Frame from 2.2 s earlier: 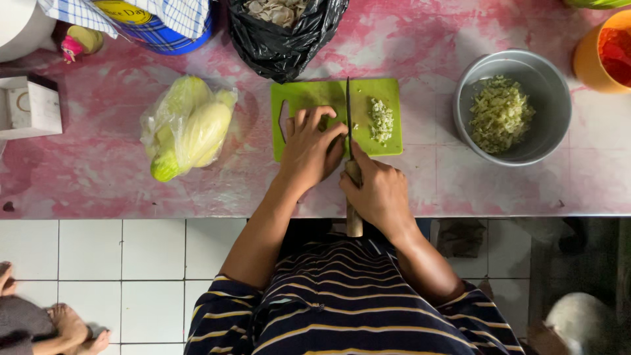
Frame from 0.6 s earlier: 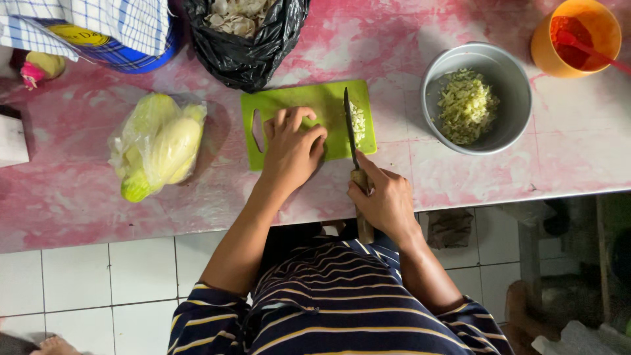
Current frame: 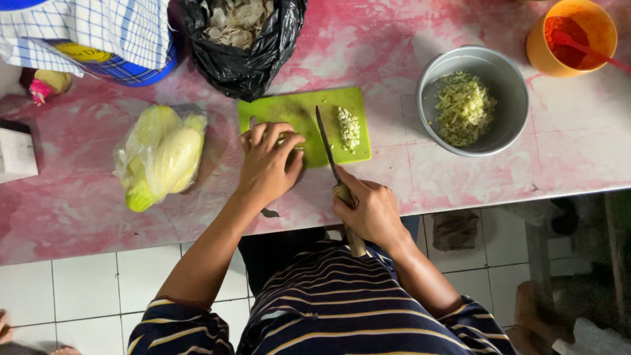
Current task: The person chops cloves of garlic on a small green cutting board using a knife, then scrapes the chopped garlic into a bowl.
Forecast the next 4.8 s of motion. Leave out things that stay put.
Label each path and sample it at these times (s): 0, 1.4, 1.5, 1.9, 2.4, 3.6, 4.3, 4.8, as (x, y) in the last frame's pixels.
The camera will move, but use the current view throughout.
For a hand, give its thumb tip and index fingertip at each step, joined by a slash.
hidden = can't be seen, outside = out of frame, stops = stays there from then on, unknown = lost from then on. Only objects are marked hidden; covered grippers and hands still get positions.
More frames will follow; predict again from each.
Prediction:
knife with wooden handle: (337, 179) (343, 178) (341, 180) (330, 178) (324, 173) (316, 174) (316, 184) (312, 181)
left hand: (302, 155)/(302, 140) (318, 151)/(316, 145) (312, 152)/(310, 146) (311, 157)/(309, 153) (307, 158)/(303, 155) (304, 163)/(304, 156) (304, 160)/(303, 153) (284, 154)/(289, 146)
right hand: (337, 201)/(338, 164) (343, 197)/(345, 161) (339, 200)/(342, 163) (327, 197)/(329, 161) (319, 192)/(324, 157) (310, 194)/(316, 156) (311, 205)/(317, 169) (310, 201)/(313, 165)

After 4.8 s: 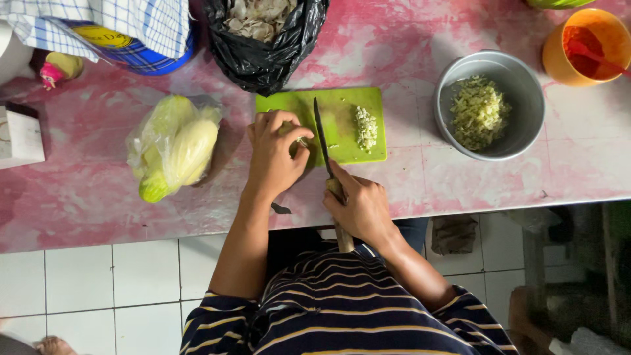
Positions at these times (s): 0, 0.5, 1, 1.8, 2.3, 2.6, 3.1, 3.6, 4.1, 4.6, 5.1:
knife with wooden handle: (330, 175) (353, 177) (355, 177) (365, 174) (354, 175) (350, 174) (348, 171) (340, 173) (335, 171) (336, 164) (337, 173)
sliced garlic clove: (302, 142) (302, 140) (299, 138) (328, 141) stops
left hand: (303, 147)/(309, 139) (298, 142)/(299, 137) (298, 143)/(300, 131) (322, 146)/(320, 143) (314, 149)/(318, 146) (322, 150)/(322, 136) (325, 153)/(326, 147) stops
right hand: (327, 194)/(332, 158) (351, 199)/(355, 163) (354, 197)/(356, 159) (364, 193)/(369, 158) (352, 196)/(356, 160) (347, 196)/(351, 159) (344, 190)/(349, 154) (335, 193)/(341, 156) (324, 189)/(336, 152) (330, 183)/(336, 148) (331, 193)/(338, 158)

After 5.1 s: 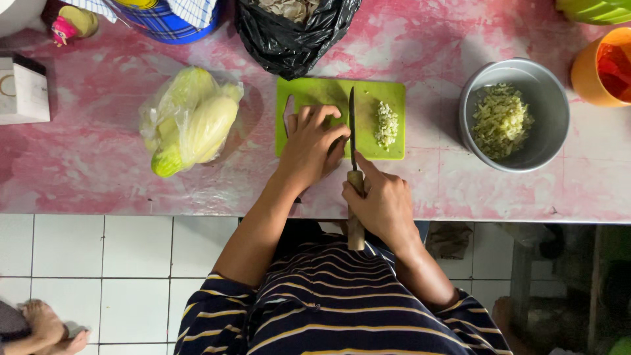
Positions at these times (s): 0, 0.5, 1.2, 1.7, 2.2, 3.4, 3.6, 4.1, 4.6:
knife with wooden handle: (354, 168) (351, 166) (356, 162) (371, 173) (366, 165) (357, 174) (357, 164) (356, 173) (355, 165)
right hand: (346, 186)/(357, 152) (341, 185)/(353, 149) (347, 184)/(359, 149) (366, 194)/(374, 159) (361, 186)/(369, 152) (349, 191)/(360, 158) (347, 183)/(361, 149) (347, 191)/(359, 157) (345, 185)/(358, 149)

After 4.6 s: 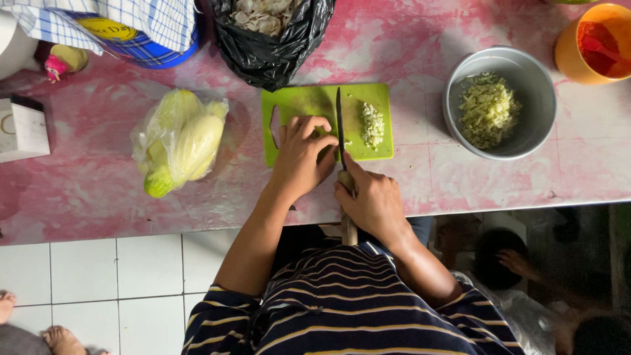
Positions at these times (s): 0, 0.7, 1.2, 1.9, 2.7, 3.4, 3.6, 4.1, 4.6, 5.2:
knife with wooden handle: (344, 166) (345, 158) (354, 162) (346, 161) (354, 158) (345, 171) (355, 173) (359, 172) (348, 166) (342, 164)
sliced garlic clove: (335, 147) (335, 140) (335, 136) (334, 132) (320, 134) (308, 136) (313, 137) (330, 132) (331, 137) (331, 142)
left hand: (331, 155)/(334, 146) (331, 154)/(335, 142) (332, 149)/(328, 145) (331, 142)/(337, 133) (321, 141)/(345, 124) (300, 142)/(303, 129) (308, 138)/(308, 135) (320, 132)/(320, 127) (331, 142)/(330, 138) (328, 147)/(328, 138)
right hand: (337, 187)/(346, 150) (340, 178)/(348, 144) (351, 183)/(358, 149) (341, 185)/(352, 149) (348, 189)/(361, 153) (345, 194)/(348, 159) (355, 193)/(357, 159) (358, 194)/(364, 159) (345, 185)/(349, 154) (337, 184)/(343, 151)

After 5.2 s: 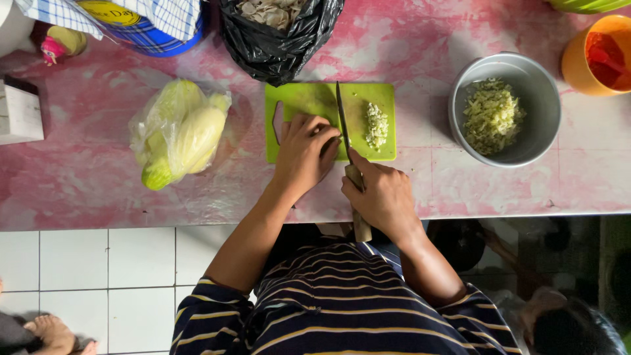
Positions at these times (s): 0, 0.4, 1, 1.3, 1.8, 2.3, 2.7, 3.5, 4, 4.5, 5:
knife with wooden handle: (350, 162) (347, 162) (348, 169) (343, 167) (345, 165) (343, 163) (338, 163) (332, 166) (333, 165) (387, 163) (391, 168)
left hand: (336, 144)/(337, 135) (334, 144)/(335, 137) (333, 145)/(334, 138) (331, 144)/(334, 140) (327, 139)/(327, 134) (327, 144)/(325, 139) (324, 144)/(321, 138) (323, 148)/(323, 139) (285, 126)/(274, 101) (291, 122)/(283, 95) (367, 169)/(390, 152)
right hand: (344, 182)/(352, 149) (341, 182)/(348, 149) (343, 191)/(350, 157) (336, 188)/(344, 155) (336, 186)/(348, 152) (337, 184)/(347, 150) (331, 180)/(340, 149) (321, 187)/(333, 152) (325, 185)/(333, 150) (377, 181)/(389, 149) (387, 183)/(415, 134)

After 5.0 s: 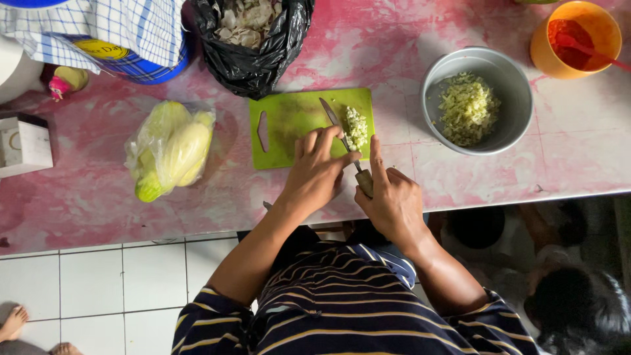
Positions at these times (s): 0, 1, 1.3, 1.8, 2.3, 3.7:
knife with wooden handle: (360, 171) (361, 176) (339, 180) (335, 183) (359, 177) (490, 152)
small green cutting board: (313, 128) (313, 128) (313, 128) (313, 128) (311, 123) (382, 98)
pile of chopped garlic: (356, 128) (356, 128) (356, 128) (356, 128) (356, 124) (448, 92)
left hand: (339, 174)/(358, 155) (322, 153)/(317, 104) (323, 163)/(301, 103) (275, 141)/(259, 108) (261, 114)/(234, 93) (361, 102)/(370, 92)
right hand: (359, 186)/(377, 136) (357, 202)/(364, 161) (341, 206)/(344, 166) (336, 203)/(338, 170) (360, 197)/(363, 167) (491, 182)/(507, 153)

